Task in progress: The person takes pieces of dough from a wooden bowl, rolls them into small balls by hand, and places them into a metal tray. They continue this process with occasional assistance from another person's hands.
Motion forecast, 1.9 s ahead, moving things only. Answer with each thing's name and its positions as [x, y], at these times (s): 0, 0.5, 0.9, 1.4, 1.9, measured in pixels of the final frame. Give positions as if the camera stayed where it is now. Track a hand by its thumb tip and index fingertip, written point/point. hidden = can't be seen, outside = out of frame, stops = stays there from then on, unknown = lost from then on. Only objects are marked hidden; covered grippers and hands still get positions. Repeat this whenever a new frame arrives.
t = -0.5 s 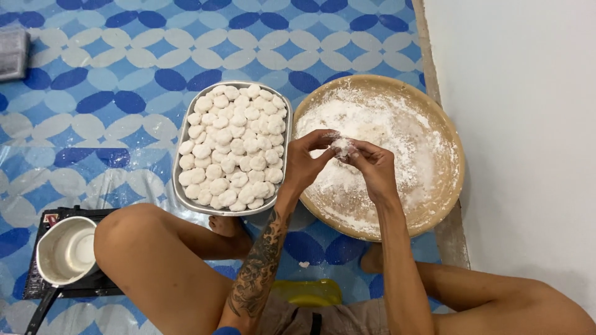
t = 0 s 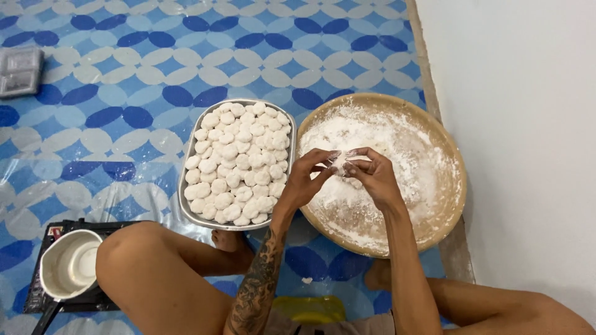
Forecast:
small flour-coated dough piece: [341, 162] [339, 161] [339, 156] [340, 153] [338, 143]
left hand: [336, 168]/[340, 151] [333, 166]/[333, 159] [333, 159]/[333, 151] [336, 156]/[335, 149] [331, 145]/[331, 138]
right hand: [345, 168]/[349, 153] [341, 167]/[347, 156] [339, 168]/[344, 153] [339, 163]/[345, 155] [339, 153]/[345, 144]

